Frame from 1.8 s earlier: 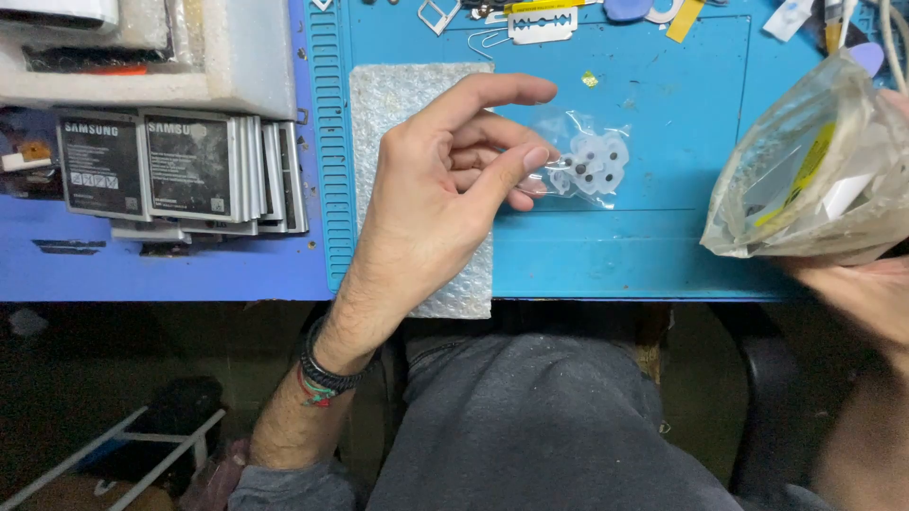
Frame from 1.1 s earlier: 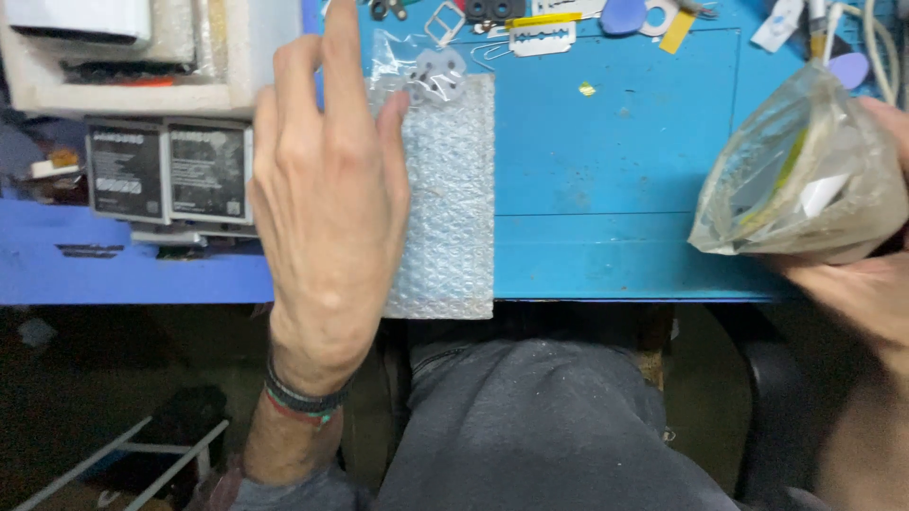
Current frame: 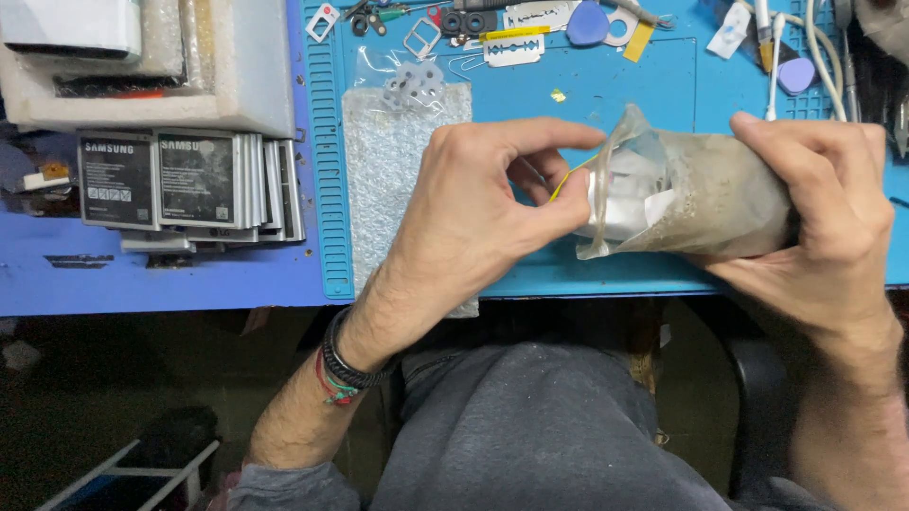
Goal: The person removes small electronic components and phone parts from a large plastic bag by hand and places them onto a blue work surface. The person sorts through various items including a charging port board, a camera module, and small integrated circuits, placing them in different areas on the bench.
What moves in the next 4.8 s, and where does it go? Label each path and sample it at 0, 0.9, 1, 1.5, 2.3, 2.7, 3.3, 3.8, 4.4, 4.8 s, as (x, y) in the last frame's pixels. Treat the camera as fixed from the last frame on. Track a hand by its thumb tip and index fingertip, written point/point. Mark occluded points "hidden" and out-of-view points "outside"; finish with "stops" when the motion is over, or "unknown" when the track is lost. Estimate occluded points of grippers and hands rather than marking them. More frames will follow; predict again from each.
large cloudy plastic bag: (689, 190) (720, 168) (720, 169) (717, 167) (719, 179) (721, 180) (692, 174) (682, 181) (714, 158) (717, 157)
silver pouch with SIM tray: (625, 196) (385, 70) (403, 82) (370, 53) (394, 63) stops
red plastic phone frame piece: hidden (439, 101) (448, 140) (455, 122) stops
white pouch with blue charging port board: hidden hidden hidden hidden hidden hidden (632, 173) (622, 186) (545, 149) (564, 163)
left hand: (593, 181)/(604, 150) (320, 62)/(310, 24) (342, 70)/(333, 15) (278, 25)/(237, 3) (660, 220)/(680, 151) (705, 221)/(705, 198) (594, 162)/(576, 178) (609, 144)/(586, 156) (486, 113)/(475, 129) (506, 134)/(490, 140)
right hand: (676, 212)/(744, 124) (684, 234)/(780, 108) (684, 230)/(780, 107) (684, 234)/(775, 111) (681, 212)/(774, 113) (672, 222)/(760, 113) (677, 212)/(752, 116) (678, 214)/(739, 135) (695, 226)/(778, 114) (692, 223)/(774, 115)

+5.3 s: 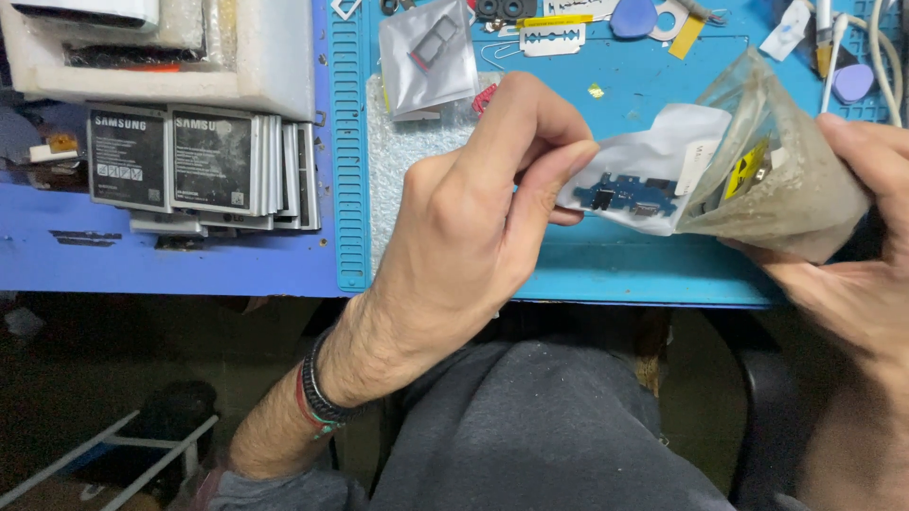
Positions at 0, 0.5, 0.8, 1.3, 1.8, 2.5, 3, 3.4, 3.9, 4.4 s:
large cloudy plastic bag: (770, 168) (764, 168) (751, 170) (747, 169) (750, 194) (762, 175) (853, 123) (835, 133) stops
white pouch with blue charging port board: (642, 176) (628, 170) (515, 109) (433, 110) stops
silver foil packet with yellow label: (748, 170) (744, 170) (744, 170) (738, 169) (714, 156) (667, 132) (623, 164) (608, 203) (634, 193) (625, 188)
left hand: (580, 150)/(570, 155) (563, 143)/(551, 143) (461, 74)/(452, 86) (362, 19)/outside (721, 218)/(712, 163) (640, 142)/(638, 122) (579, 163)/(579, 162) (584, 234)/(567, 166) (580, 177)/(574, 185) (574, 186)/(572, 168)
right hand: (726, 238)/(829, 126) (725, 237)/(828, 128) (723, 236)/(825, 129) (723, 227)/(824, 127) (735, 222)/(814, 150) (745, 208)/(843, 130) (782, 196)/(906, 103) (781, 194)/(846, 161) (772, 195)/outside (772, 191)/(891, 95)

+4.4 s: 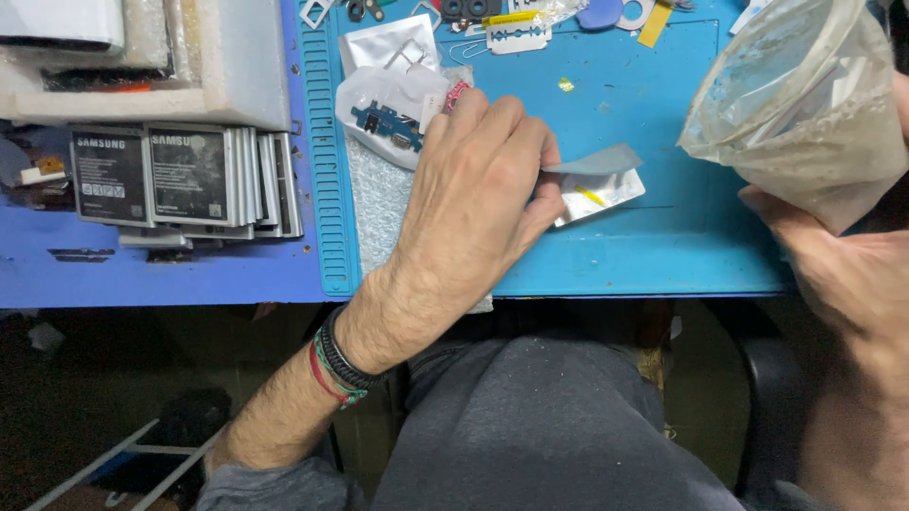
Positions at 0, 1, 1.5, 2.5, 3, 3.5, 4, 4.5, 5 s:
large cloudy plastic bag: (798, 114) (803, 108) (792, 127) (746, 199) (751, 192) (741, 155) (721, 138) stops
silver foil packet with yellow label: (594, 182) outside (439, 188) stops
folded white pouch with tiny component: hidden hidden hidden hidden hidden (524, 144) (547, 129) (590, 146) (621, 149)
left hand: (543, 182)/(537, 164) outside outside/(394, 18) (684, 230)/(679, 208) (676, 202)/(670, 218) (497, 141)/(477, 159) (527, 150)/(505, 167) (539, 170)/(499, 185) (551, 193)/(517, 205)
right hand: (745, 177)/(854, 73) (749, 181)/(867, 86) (728, 197)/(843, 94) (724, 195)/(774, 136) (735, 199)/(800, 127) (722, 192)/(812, 109) (716, 240)/(736, 204) (616, 158)/(635, 113) (655, 150)/(678, 109)

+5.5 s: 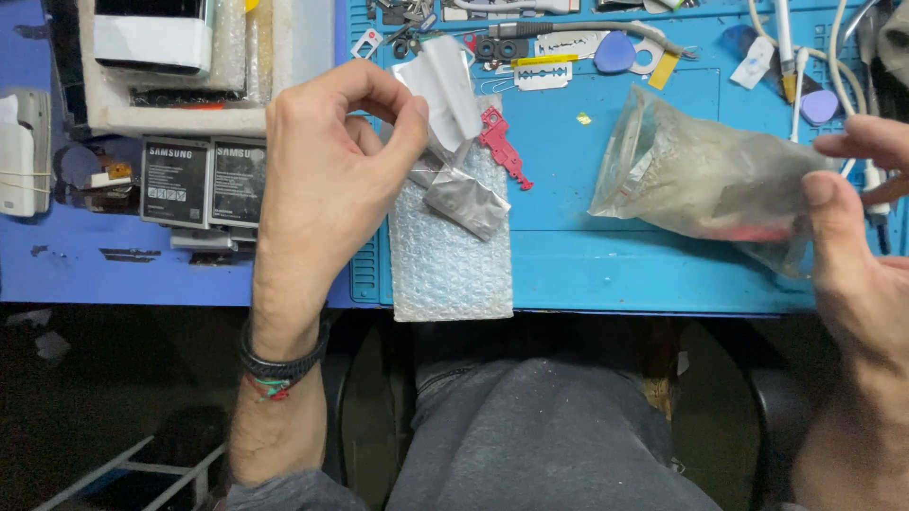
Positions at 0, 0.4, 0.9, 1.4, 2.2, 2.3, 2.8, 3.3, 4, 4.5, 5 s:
large cloudy plastic bag: (706, 177) (709, 177) (779, 215) (737, 226) (779, 165) (780, 163) (786, 160) (787, 158) (778, 160) (747, 191) (728, 221)
folded white pouch with tiny component: (440, 94) (522, 113) stops
clear zip bag with small metal frame: hidden hidden hidden hidden (611, 157) (596, 157) (502, 107) (484, 107) stops
small zip bag with camera module: hidden hidden hidden hidden (583, 216) (589, 210) (592, 190) (592, 190) (461, 109) (457, 123) (457, 123)
left hand: (423, 103)/(412, 133) (521, 127)/(519, 134) (717, 240)/(718, 205) (715, 268)/(697, 216) (580, 175)/(581, 201) (570, 168)/(542, 200) (466, 114)/(471, 132) (422, 62)/(407, 46) (413, 56)/(420, 96) (653, 201)/(669, 179) (693, 245)/(696, 236)
right hand: (818, 175)/(843, 129) (704, 235)/(799, 130) (767, 226)/(851, 146) (747, 220)/(803, 162) (763, 201)/(849, 137) (764, 200)/(851, 136) (764, 210)/(861, 134) (752, 209)/(857, 133) (756, 204)/(847, 139) (752, 215)/(830, 153) (729, 245)/(787, 179)

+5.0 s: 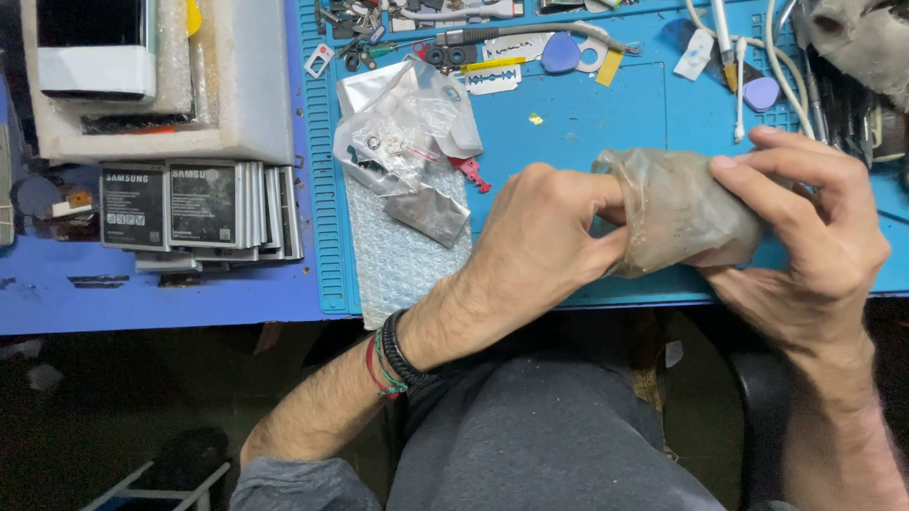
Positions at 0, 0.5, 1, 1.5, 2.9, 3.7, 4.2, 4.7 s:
large cloudy plastic bag: (679, 210) (662, 185) (667, 191) (705, 180) (722, 156) stops
zip bag with yellow-tagged part: hidden (583, 188) (560, 193) (579, 186) (519, 165) (436, 104) (391, 121) (391, 121)
small zip bag with black rings: hidden hidden hidden hidden hidden (524, 213) (524, 213) (528, 188)
small frosted zip bag: hidden hidden hidden hidden (567, 221) (615, 207) (615, 207) (603, 185)
left hand: (642, 236)/(644, 227) (546, 177)/(572, 169) (587, 187)/(555, 139) (568, 170)/(627, 141) (531, 109)/(522, 109) (397, 87)/(345, 22) (419, 102)/(381, 58) (569, 196)/(556, 228)
right hand: (679, 233)/(727, 166) (706, 200)/(724, 155) (704, 207)/(723, 150) (757, 179)/(755, 146) (740, 168)/(775, 142) stops

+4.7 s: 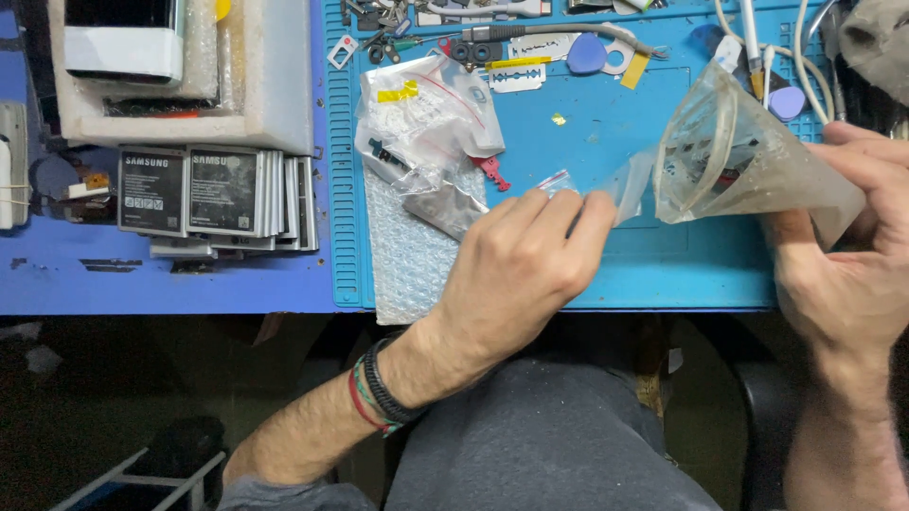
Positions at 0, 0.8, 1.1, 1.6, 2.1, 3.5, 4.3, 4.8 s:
large cloudy plastic bag: (746, 156) (744, 162) (738, 168) (727, 176) (761, 143) (768, 132) (768, 132) (739, 137)
small zip bag with black rings: (555, 187) (342, 37) stops
small frosted zip bag: (626, 187) (502, 168) (441, 158) stops
small clear strip of chips: hidden hidden hidden hidden (632, 140) (620, 195) (373, 21) hidden
left hand: (596, 197)/(581, 229) (521, 138)/(539, 98) (661, 171)/(653, 168) (628, 147)/(637, 163) (574, 139)/(578, 166) (546, 209)/(574, 194) (339, 94)/(354, 53) (635, 164)/(675, 110)
right hand: (770, 179)/(804, 153) (768, 184)/(799, 155) (760, 182)/(793, 157) (758, 184)/(784, 160) (807, 162)/(837, 144) (627, 220)/(643, 173) (862, 275)/(867, 211) (768, 150)/(791, 126)

